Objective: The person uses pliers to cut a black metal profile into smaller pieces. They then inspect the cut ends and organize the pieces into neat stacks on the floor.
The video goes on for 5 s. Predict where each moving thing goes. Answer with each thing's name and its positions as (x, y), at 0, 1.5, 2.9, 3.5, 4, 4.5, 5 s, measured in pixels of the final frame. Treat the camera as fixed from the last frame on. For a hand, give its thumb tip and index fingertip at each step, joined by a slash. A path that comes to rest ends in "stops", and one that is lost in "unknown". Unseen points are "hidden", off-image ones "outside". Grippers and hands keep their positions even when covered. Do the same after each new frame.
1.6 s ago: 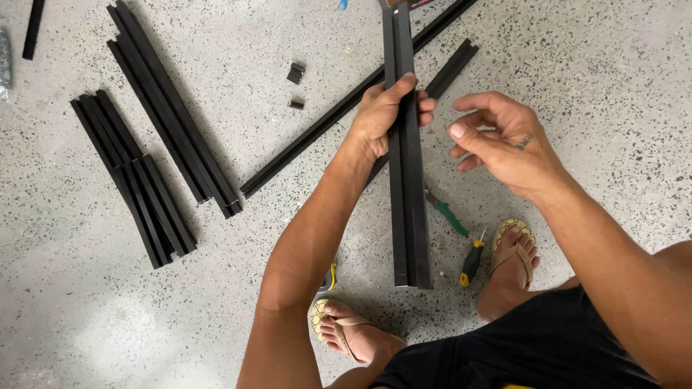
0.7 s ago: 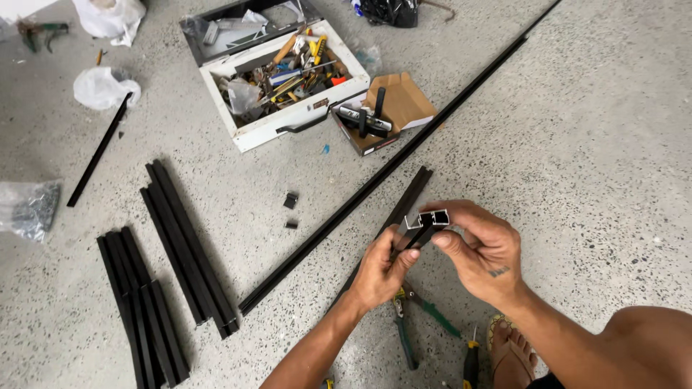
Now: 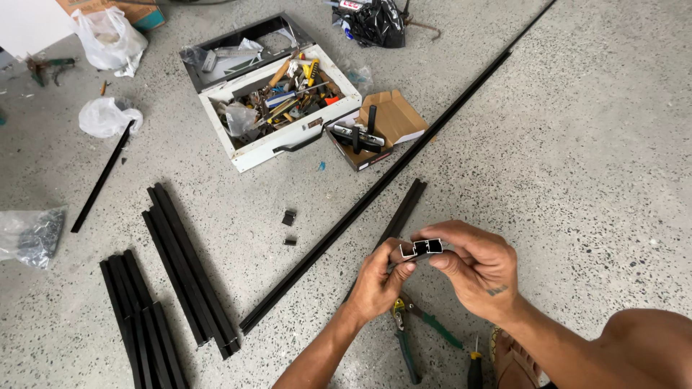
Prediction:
short black metal profile assembly: (417, 253) (320, 241) (317, 228) (316, 232) stops
left hand: (417, 265)/(410, 254) (287, 197)/(292, 205) (289, 197)/(290, 192) (291, 199)/(288, 187) (293, 195)/(296, 194) (298, 199)/(299, 198) (303, 201)/(306, 200)
right hand: (436, 262)/(429, 234) (397, 303)/(383, 282) (395, 282)/(396, 266) (396, 283)/(391, 265) (393, 290)/(392, 277) (395, 297)/(399, 285) (395, 301)/(397, 291)

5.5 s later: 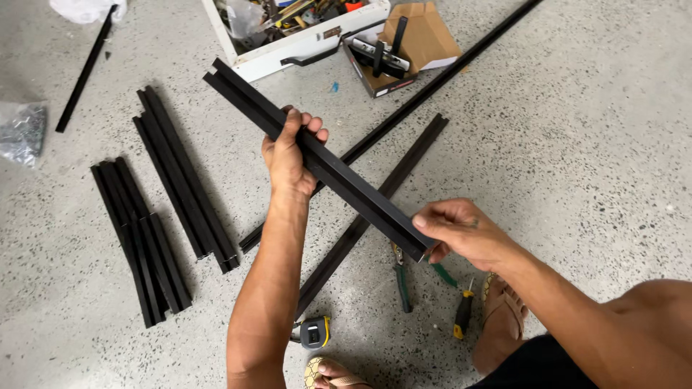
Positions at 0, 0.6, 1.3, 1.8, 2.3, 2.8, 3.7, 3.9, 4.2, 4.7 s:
short black metal profile assembly: (321, 161) (320, 156) (334, 163) (331, 169) (355, 166) (359, 152) (407, 181) (406, 180) (407, 183) (414, 182)
green-handled tin snips: (408, 268) (408, 268) (408, 268) (408, 268) (408, 268) (408, 268) (482, 173) (464, 173) (452, 175) (471, 170)
left hand: (295, 109)/(295, 108) (299, 109)/(296, 104) (257, 103)/(260, 97) (258, 140)/(261, 122) (300, 139)/(299, 122) (387, 149)/(372, 139) (425, 185)/(416, 168) (424, 184)/(420, 167) (425, 187)/(421, 169) (430, 187)/(426, 171)
right hand: (416, 222)/(412, 232) (415, 229)/(407, 228) (415, 226)/(420, 221) (406, 216)/(411, 196) (421, 220)/(431, 191) (394, 281)/(425, 240) (482, 242)/(494, 177) (492, 246)/(494, 169) (486, 249)/(484, 172) (490, 247)/(503, 168)

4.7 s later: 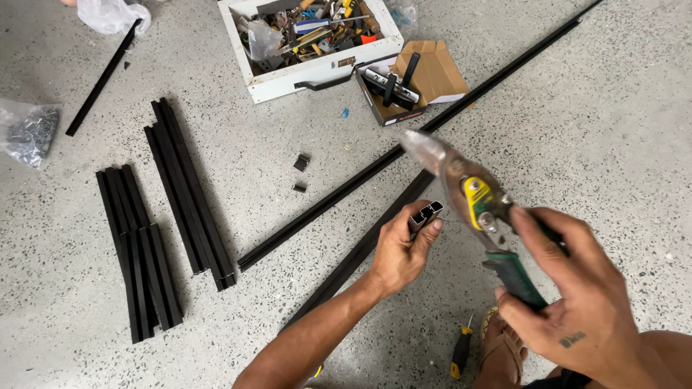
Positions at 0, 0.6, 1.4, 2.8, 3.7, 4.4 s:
short black metal profile assembly: (424, 218) (423, 222) (417, 218) (347, 212) (297, 188) (353, 234)
green-handled tin snips: (487, 216) (470, 225) (460, 245) (454, 267) stops
left hand: (441, 225)/(437, 208) (445, 227)/(443, 208) (435, 233)/(432, 225) (324, 166)/(321, 164) (273, 175)/(280, 159) (357, 255)/(340, 234)
right hand: (500, 294)/(517, 215) (504, 299)/(502, 223) (442, 263)/(471, 245) (436, 272)/(415, 265) (420, 297)/(405, 280) outside/(457, 345)

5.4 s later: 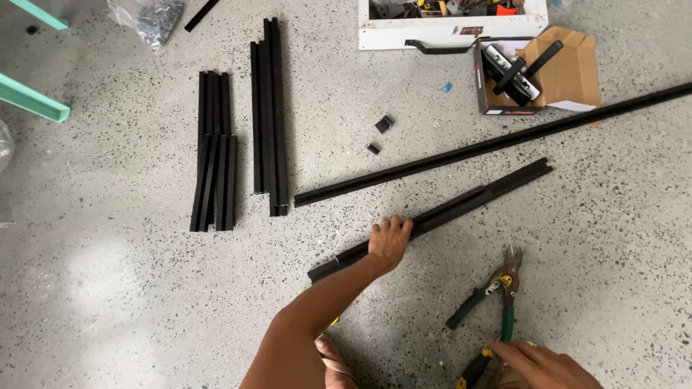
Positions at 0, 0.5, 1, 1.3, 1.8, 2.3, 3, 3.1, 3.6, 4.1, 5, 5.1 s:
short black metal profile assembly: (412, 225) (434, 218) (445, 217) stops
larger small black profile offcut: (384, 124) (384, 124) (384, 124) (384, 124) (384, 124) (378, 137) (533, 245) (534, 250) (549, 263) (535, 265) (569, 287) (568, 287)
smaller black profile offcut: (373, 148) (373, 148) (373, 148) (373, 148) hidden hidden (528, 255) (529, 261) (509, 255) (527, 266) (556, 290) (555, 291)
medium-length black metal profile: (431, 221) (446, 212) (457, 206) stops
left hand: (398, 242)/(404, 221) (417, 236)/(424, 213) (424, 238)/(423, 211) (411, 210)/(410, 200) (377, 141)/(383, 136) (381, 150)/(385, 146) (531, 244)/(542, 237) (534, 253)/(545, 245) (533, 220)/(511, 236) (543, 246)/(540, 256) (569, 315)/(589, 293) (569, 316)/(590, 294)

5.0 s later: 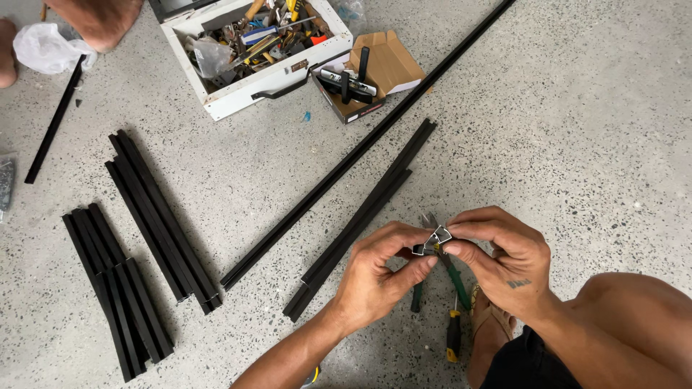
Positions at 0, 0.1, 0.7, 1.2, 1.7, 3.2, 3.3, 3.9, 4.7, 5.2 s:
larger small black profile offcut: (440, 237) (440, 237) (434, 248) (432, 243) (423, 239) (431, 247) (430, 249) (430, 248) (420, 240) (434, 253)
smaller black profile offcut: (421, 249) (420, 250) (416, 253) (414, 249) (413, 253) (405, 243) (406, 245) (412, 251) (408, 233) (419, 255)
left hand: (434, 264)/(436, 239) (435, 265)/(437, 240) (435, 272)/(436, 245) (431, 260)/(432, 244) (413, 236)/(423, 241) (426, 250)/(432, 252) (427, 253)/(432, 251) (440, 263)/(431, 238) (410, 245)/(418, 230) (428, 268)/(423, 242)
right hand: (449, 249)/(451, 230) (448, 250)/(450, 232) (448, 254)/(442, 225) (443, 257)/(439, 240) (443, 254)/(426, 223) (426, 268)/(423, 228) (428, 269)/(424, 230) (445, 257)/(440, 248) (430, 263)/(435, 231) (429, 263)/(436, 239)

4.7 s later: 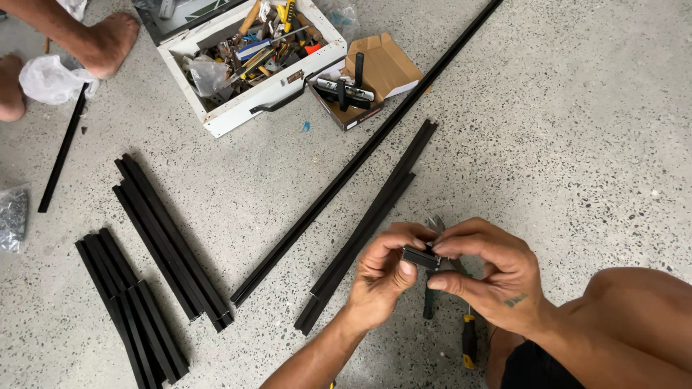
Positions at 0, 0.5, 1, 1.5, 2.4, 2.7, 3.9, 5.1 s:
larger small black profile offcut: (424, 258) (438, 274) (444, 260) (440, 244) (447, 268) (441, 255) (435, 258) (437, 231)
smaller black profile offcut: (411, 255) (423, 278) (427, 264) (421, 266) (430, 289) (425, 273) (419, 274) (415, 246)
left hand: (413, 267)/(421, 250) (433, 291)/(426, 263) (437, 281)/(430, 253) (432, 284)/(428, 248) (424, 297)/(422, 281) (425, 284)/(414, 271) (421, 284)/(411, 273) (406, 253)/(402, 244)
right hand: (435, 283)/(438, 250) (434, 285)/(440, 260) (450, 270)/(445, 251) (450, 252)/(435, 231) (448, 286)/(444, 270) (438, 272)/(441, 260) (435, 269)/(438, 263) (436, 227)/(438, 221)

